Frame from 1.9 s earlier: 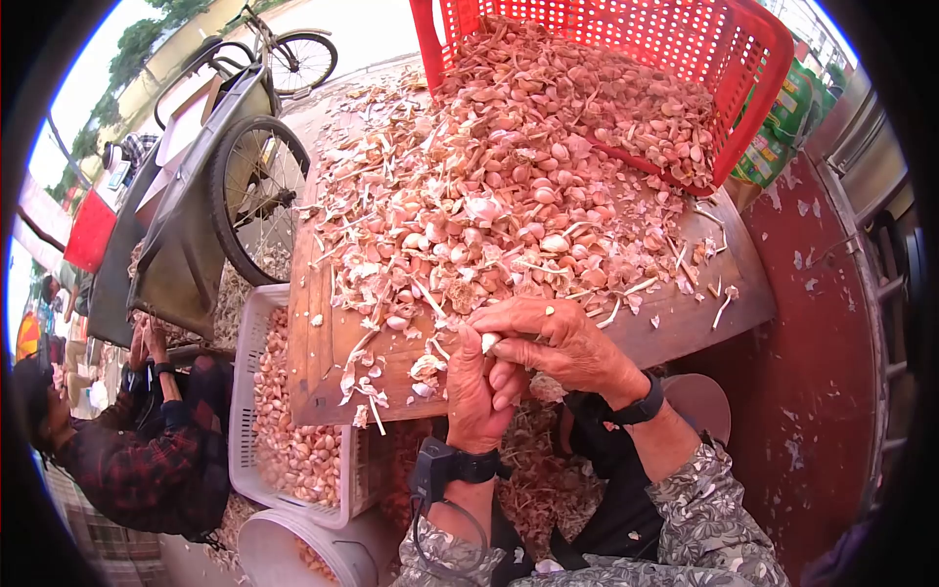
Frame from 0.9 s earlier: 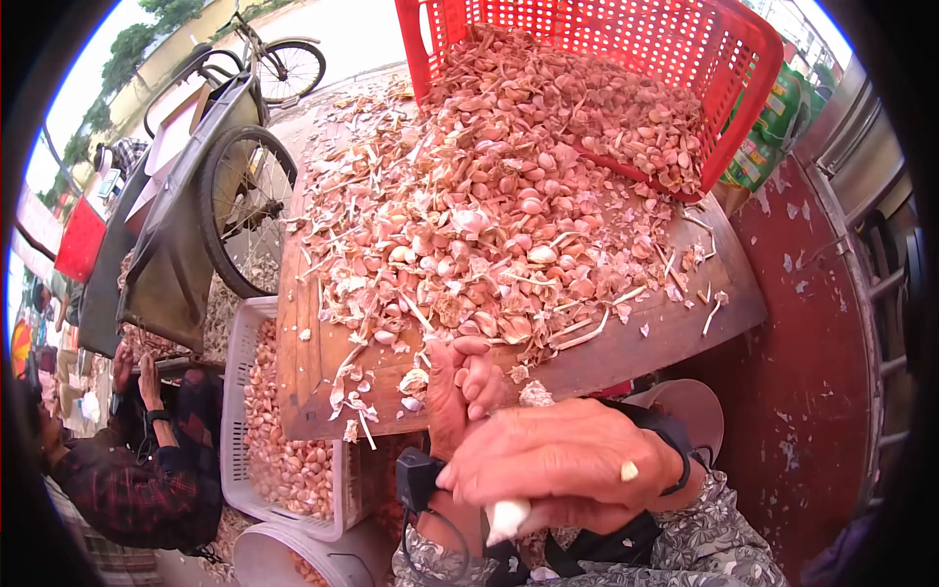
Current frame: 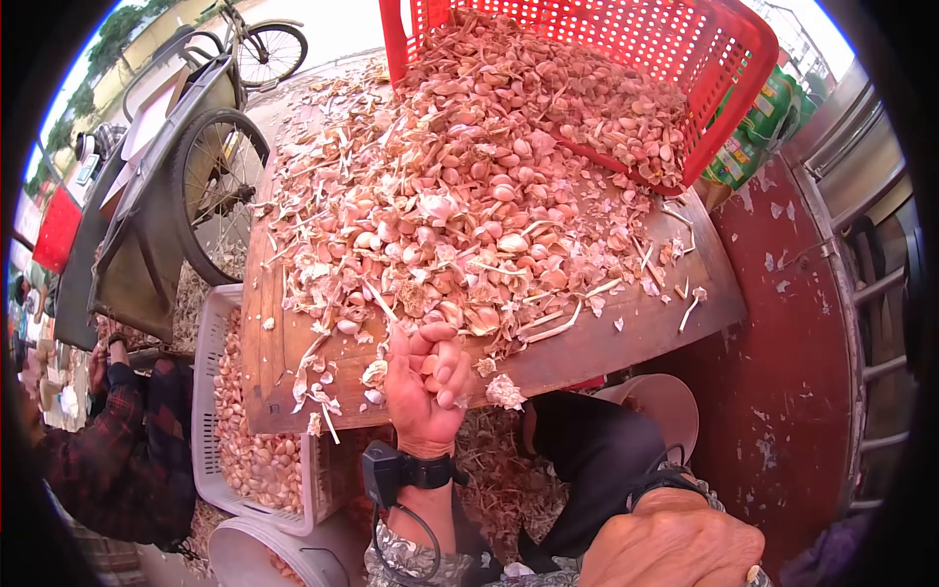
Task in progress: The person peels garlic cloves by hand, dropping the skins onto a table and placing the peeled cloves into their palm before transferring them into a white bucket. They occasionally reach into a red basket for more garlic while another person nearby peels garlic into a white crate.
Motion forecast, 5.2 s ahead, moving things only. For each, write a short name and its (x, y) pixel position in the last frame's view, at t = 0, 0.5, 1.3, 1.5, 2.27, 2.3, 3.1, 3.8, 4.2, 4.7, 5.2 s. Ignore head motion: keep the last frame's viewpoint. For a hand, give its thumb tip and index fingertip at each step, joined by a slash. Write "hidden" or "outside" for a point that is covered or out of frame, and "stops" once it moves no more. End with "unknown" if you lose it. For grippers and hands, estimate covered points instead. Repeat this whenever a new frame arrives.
handful of garlic cloves: (433, 368) (442, 368) (452, 365) (451, 369) (456, 370) (455, 370) (450, 362) (455, 368) (456, 364) (446, 369) hidden
pale garlic clove: hidden hidden (476, 323) (452, 351) (455, 337) (455, 339) hidden hidden hidden hidden hidden
cream garlic clove: (512, 244) (512, 244) (512, 244) (512, 244) (508, 242) (504, 239) (511, 244) hidden hidden (433, 321) (447, 323)
left hand: (391, 329)/(447, 330) (404, 331)/(449, 332) (427, 328)/(458, 312) (426, 329)/(453, 312) (430, 326)/(463, 305) (430, 327)/(462, 309) (428, 330)/(455, 322) (435, 334)/(464, 327) (437, 336)/(466, 324) (423, 334)/(450, 314) (428, 324)/(446, 305)
right hand: outside (557, 280)/(551, 260) (537, 278)/(535, 252) (549, 269)/(549, 239) (523, 245)/(504, 225) (523, 246)/(502, 228) (519, 258)/(506, 241) unknown

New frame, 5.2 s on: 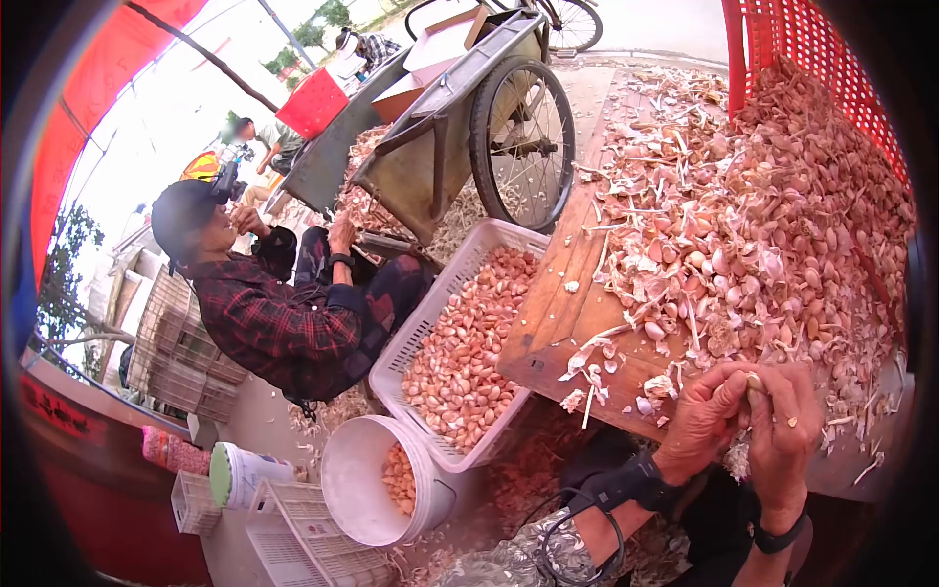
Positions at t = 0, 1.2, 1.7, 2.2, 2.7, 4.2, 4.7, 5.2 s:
left hand: (736, 373)/(752, 363) (721, 366)/(730, 378) (719, 363)/(743, 358) (709, 358)/(746, 358) (725, 359)/(756, 351) (723, 357)/(755, 361) stops
right hand: (765, 388)/(765, 367) (785, 391)/(796, 377) (815, 338)/(816, 322) (832, 335)/(834, 329) (829, 309)/(830, 282) unknown

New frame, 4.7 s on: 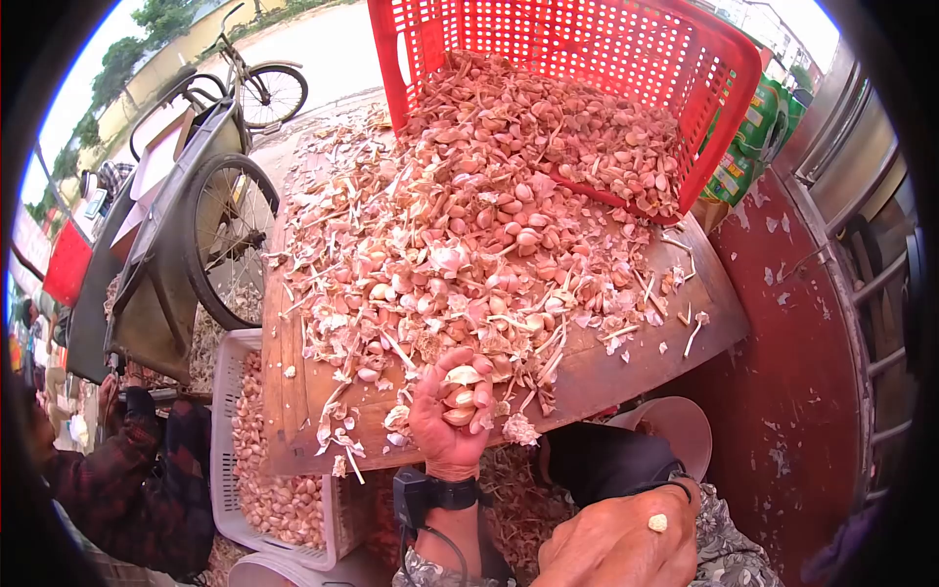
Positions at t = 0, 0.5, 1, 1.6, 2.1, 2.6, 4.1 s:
right hand: outside outside (518, 348)/(513, 325) (571, 294)/(560, 279) (605, 252)/(595, 254) (576, 275)/(579, 261) outside

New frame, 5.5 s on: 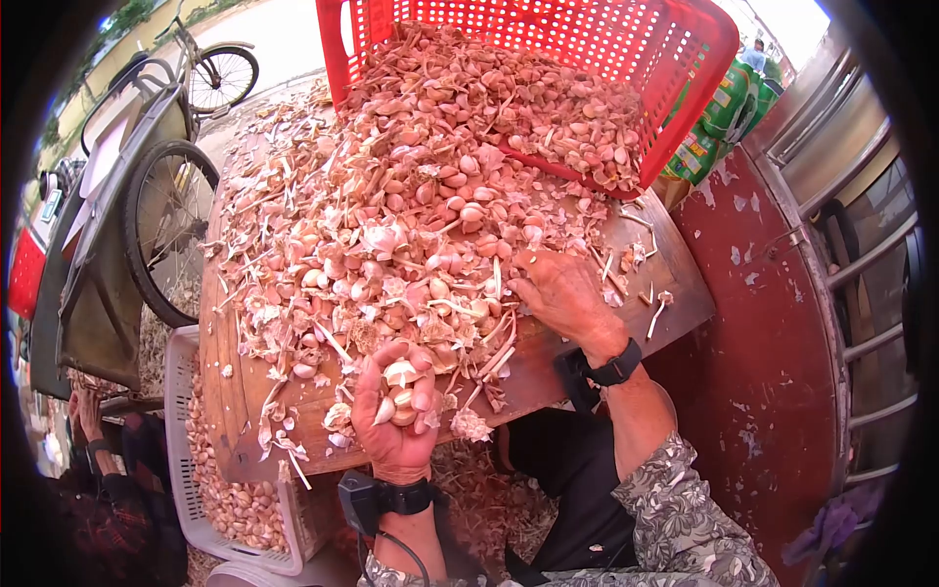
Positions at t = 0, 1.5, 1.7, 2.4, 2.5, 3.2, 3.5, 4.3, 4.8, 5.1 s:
handful of garlic cloves: (399, 395) (396, 393) (397, 393) (391, 400) (390, 399) (380, 410) (372, 415) (386, 434) (330, 453) (297, 463)
left hand: (362, 363)/(398, 344) (359, 361)/(394, 341) (357, 361)/(394, 341) (354, 365)/(394, 348) (353, 367)/(393, 347) (334, 373)/(389, 354) (325, 378)/(383, 358) (351, 389)/(379, 377) (309, 410)/(317, 408) (261, 434)/(269, 429)
right hand: (521, 279)/(525, 267) (562, 265)/(557, 272) (558, 263)/(547, 275) outside outside outside outside (326, 427)/(331, 419) (297, 469)/(292, 450) (276, 512)/(256, 435)

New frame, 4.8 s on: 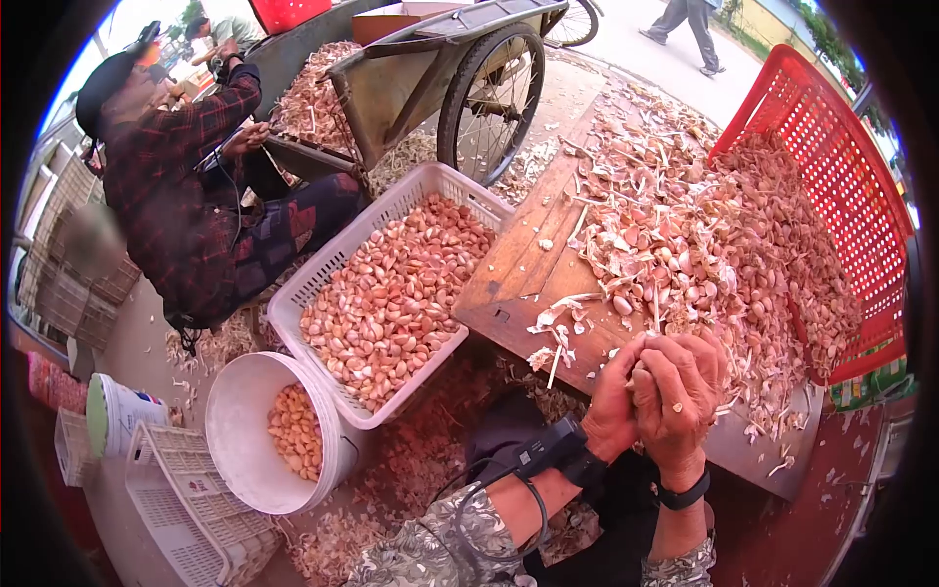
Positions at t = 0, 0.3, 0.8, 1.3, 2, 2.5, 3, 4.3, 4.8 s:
handful of garlic cloves: (635, 380) (614, 367) (407, 233) hidden hidden hidden hidden hidden hidden
small garlic clove with husk: hidden hidden hidden hidden hidden hidden (745, 395) (719, 374) (727, 380)
left hand: (639, 339)/(663, 345) (595, 321)/(630, 327) (378, 206)/(415, 200) (458, 247)/(445, 221) (708, 365)/(708, 322) (741, 406)/(747, 376) (741, 404)/(743, 381) (716, 369)/(712, 370) (720, 370)/(716, 377)
right hand: (639, 373)/(653, 358) (651, 392)/(667, 328) (674, 385)/(689, 363) (717, 406)/(732, 390) (777, 392)/(783, 387) (785, 396)/(791, 392) (747, 409)/(761, 401) (722, 390)/(726, 378) (731, 396)/(733, 389)

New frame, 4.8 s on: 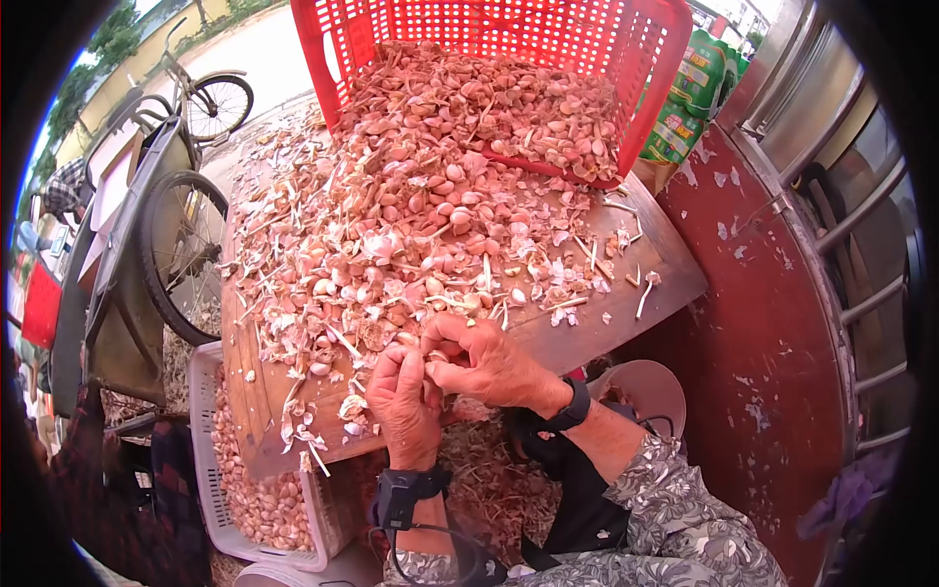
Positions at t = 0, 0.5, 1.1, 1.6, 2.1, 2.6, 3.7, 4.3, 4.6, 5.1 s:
small garlic clove with husk: (424, 354) (425, 385) (399, 358) (416, 352) (408, 352) (408, 351) (413, 350) (415, 349) stops
left hand: (411, 351)/(416, 357) (383, 342)/(422, 328) (374, 339)/(399, 333) (390, 331)/(416, 325) (384, 332)/(410, 325) (385, 332)/(410, 324) (388, 331)/(415, 327) (393, 329)/(418, 325) stops
right hand: (436, 366)/(434, 358) (459, 270)/(457, 245) (520, 218)/(525, 211) (548, 177)/(539, 184) (518, 199)/(528, 203) (499, 211)/(504, 199) (500, 194)/(480, 199) (485, 563)/(429, 561) (491, 579)/(439, 576) (522, 541)/(475, 558)

